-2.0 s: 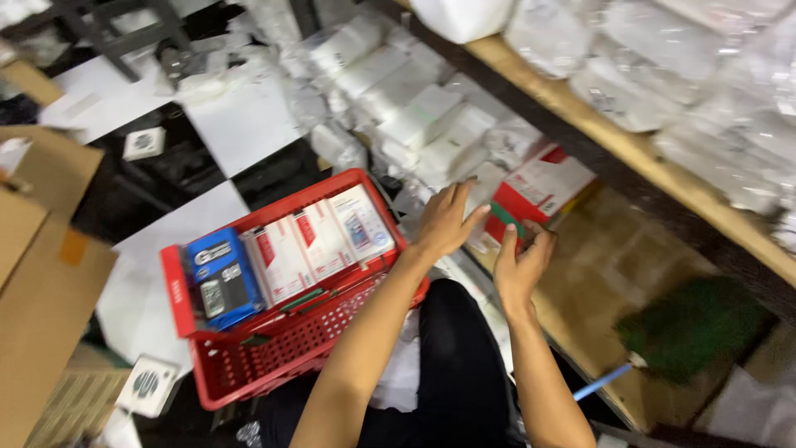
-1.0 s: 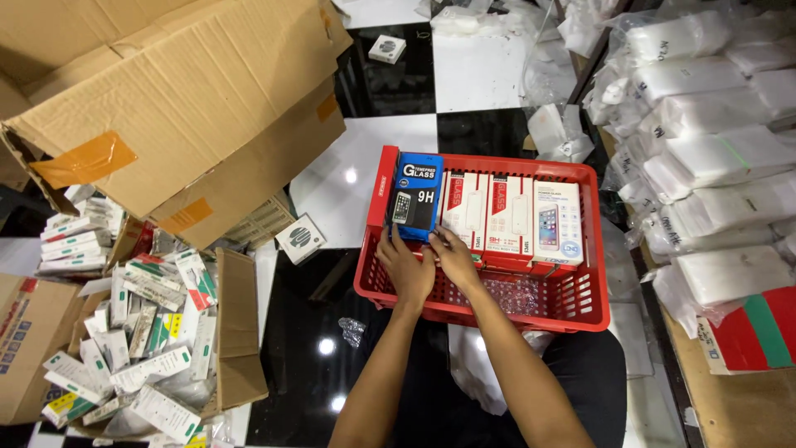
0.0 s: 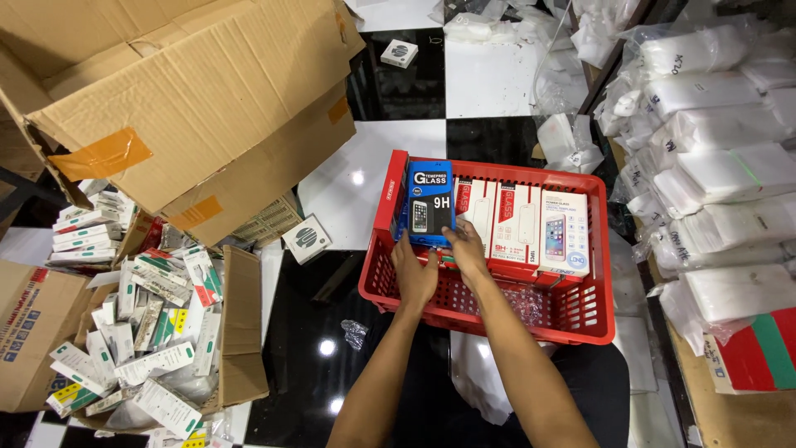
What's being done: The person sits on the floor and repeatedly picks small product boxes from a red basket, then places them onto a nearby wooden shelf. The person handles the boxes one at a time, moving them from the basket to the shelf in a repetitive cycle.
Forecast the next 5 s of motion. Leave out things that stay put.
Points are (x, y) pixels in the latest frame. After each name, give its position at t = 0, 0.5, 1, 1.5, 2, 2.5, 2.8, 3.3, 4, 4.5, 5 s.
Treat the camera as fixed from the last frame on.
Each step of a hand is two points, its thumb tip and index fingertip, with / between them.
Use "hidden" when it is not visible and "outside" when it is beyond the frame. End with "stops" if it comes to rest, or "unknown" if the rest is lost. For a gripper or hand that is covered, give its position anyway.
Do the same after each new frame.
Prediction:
blue and black 9H tempered glass box: (430, 202) (447, 202) (483, 198) (631, 213) outside outside outside outside outside outside hidden
stack of red, green and white boxes: (759, 353) (759, 353) (759, 353) (759, 353) (759, 353) (759, 353) (759, 353) (759, 353) (795, 360) outside outside
left hand: (434, 255)/(407, 232) (439, 249)/(429, 242) (465, 248)/(459, 240) (581, 254)/(576, 244) (786, 306)/(795, 296) outside outside (789, 365)/(781, 353) (727, 386)/(737, 353) (795, 379)/(781, 360) (769, 368)/(784, 336)
right hand: (443, 228)/(451, 222) (469, 235)/(475, 220) (503, 238)/(511, 221) (637, 272)/(653, 257) outside outside outside outside (761, 389)/(776, 394) (784, 364)/outside outside

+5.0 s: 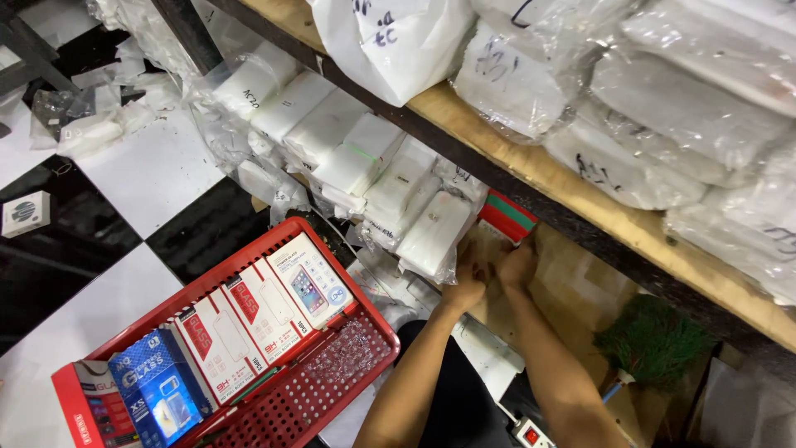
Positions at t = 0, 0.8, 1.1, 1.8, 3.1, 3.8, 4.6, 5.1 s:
stack of red, green and white boxes: (506, 217) (514, 221) hidden hidden (533, 202) stops
left hand: (483, 274)/(475, 243) (493, 264)/(487, 240) (488, 271)/(489, 245) (501, 277)/(507, 262) (312, 353)/(294, 325) (283, 372)/(269, 359) (282, 372)/(277, 363) (273, 376)/(268, 363)
right hand: (506, 234)/(524, 231) (517, 231)/(530, 230) (559, 205)/(543, 191) (536, 204)/(535, 201) (341, 334)/(335, 309) (311, 352)/(317, 334) stops

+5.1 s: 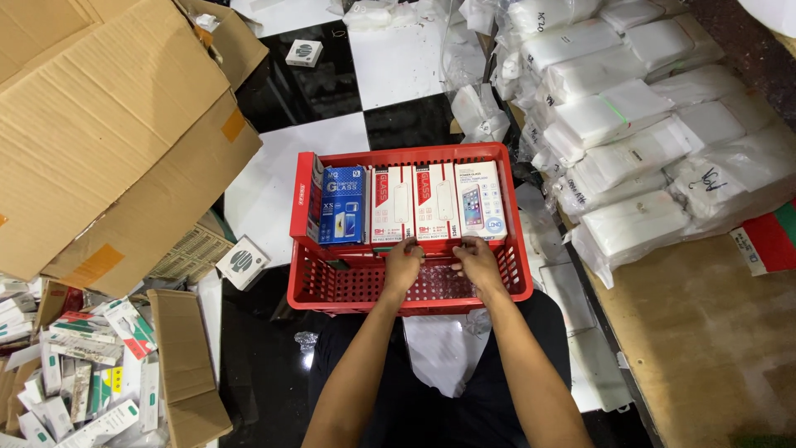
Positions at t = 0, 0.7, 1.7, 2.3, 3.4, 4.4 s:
white and red glass protector box: (435, 202) (435, 212) (448, 205) (555, 214) (659, 286) (651, 278)
left hand: (420, 250)/(416, 240) (421, 251)/(415, 254) (430, 240)/(430, 246) (517, 246)/(517, 252) (605, 307)/(591, 277) (605, 301)/(583, 262)
right hand: (455, 248)/(461, 241) (452, 244)/(463, 245) (469, 237)/(469, 244) (565, 265)/(561, 267) (621, 307)/(645, 319) (608, 298)/(613, 318)

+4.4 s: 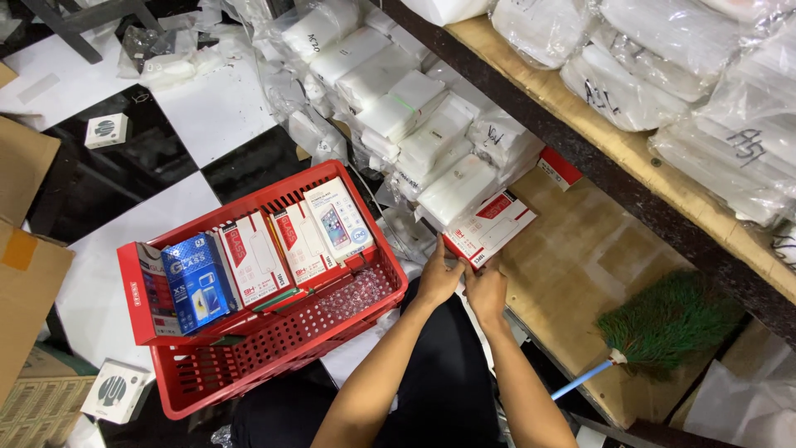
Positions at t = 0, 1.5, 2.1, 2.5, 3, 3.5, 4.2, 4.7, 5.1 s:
white and red glass protector box: (490, 228) (463, 238) stops
white box with phone picture: (338, 218) (332, 215) (334, 230) (332, 232) (334, 235) (329, 218) (444, 188) (511, 212) (504, 215)
left hand: (464, 262)/(440, 235) (338, 260)/(318, 245) (326, 264)/(311, 260) (320, 261)/(310, 253) (324, 264)/(312, 259) (310, 260)/(302, 245) (410, 233)/(406, 214) (484, 252)/(459, 225) (471, 261)/(458, 230)
right hand: (462, 259)/(473, 274) (343, 268)/(359, 240) (353, 259)/(362, 252) (351, 260)/(361, 254) (355, 260)/(365, 256) (349, 254)/(356, 246) (451, 244)/(452, 239) (499, 255)/(501, 255) (486, 247)/(511, 239)

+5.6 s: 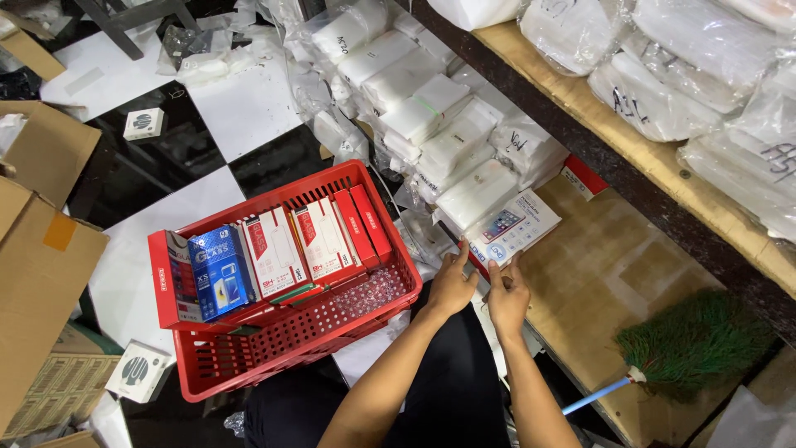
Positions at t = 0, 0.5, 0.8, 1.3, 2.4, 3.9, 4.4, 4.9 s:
white box with phone picture: (514, 228) (488, 246) stops
white and red glass protector box: (274, 251) (274, 251) (274, 251) (274, 251) (273, 249) (274, 247) (335, 215) (475, 218)
left hand: (477, 275)/(465, 242) (478, 270)/(466, 239) (454, 261)/(448, 237) (292, 278)/(279, 262) (279, 302)/(249, 288) (255, 288)/(249, 279) (309, 262)/(299, 243) (432, 251)/(433, 229)
right hand: (493, 263)/(509, 255) (491, 267)/(514, 259) (473, 269)/(492, 261) (301, 278)/(309, 267) (282, 282)/(299, 280) (290, 274)/(299, 273) (348, 263)/(353, 260) (464, 280)/(468, 273)

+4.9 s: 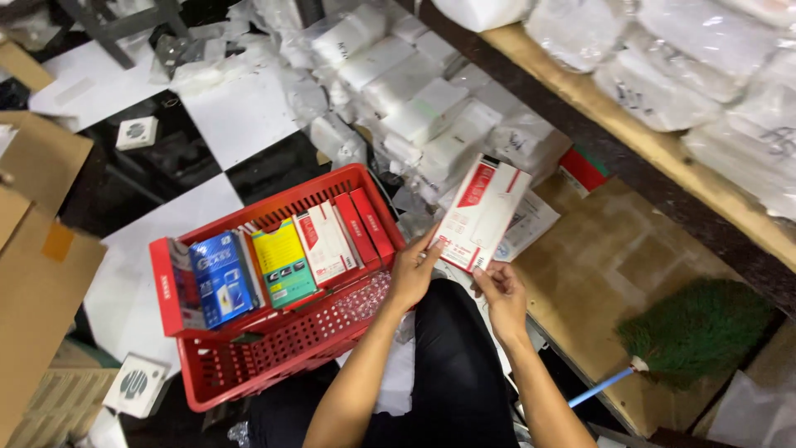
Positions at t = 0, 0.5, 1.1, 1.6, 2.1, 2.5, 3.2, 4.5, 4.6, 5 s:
white and red glass protector box: (483, 213) (530, 226) stops
left hand: (445, 246)/(445, 224) (500, 249)/(484, 229) (494, 255)/(476, 234) (483, 262)/(467, 235) (370, 268)/(359, 249) (311, 275)/(301, 263) (317, 280)/(305, 275) (302, 278)/(299, 267) (303, 278)/(299, 266) (306, 277)/(310, 268)
right hand: (477, 273)/(480, 267) (518, 264)/(518, 271) (511, 252)/(514, 264) (515, 261)/(513, 270) (383, 268)/(386, 267) (320, 266)/(329, 264) (321, 275)/(345, 257) (332, 256)/(331, 241) (330, 255)/(330, 242) (341, 253)/(342, 251)

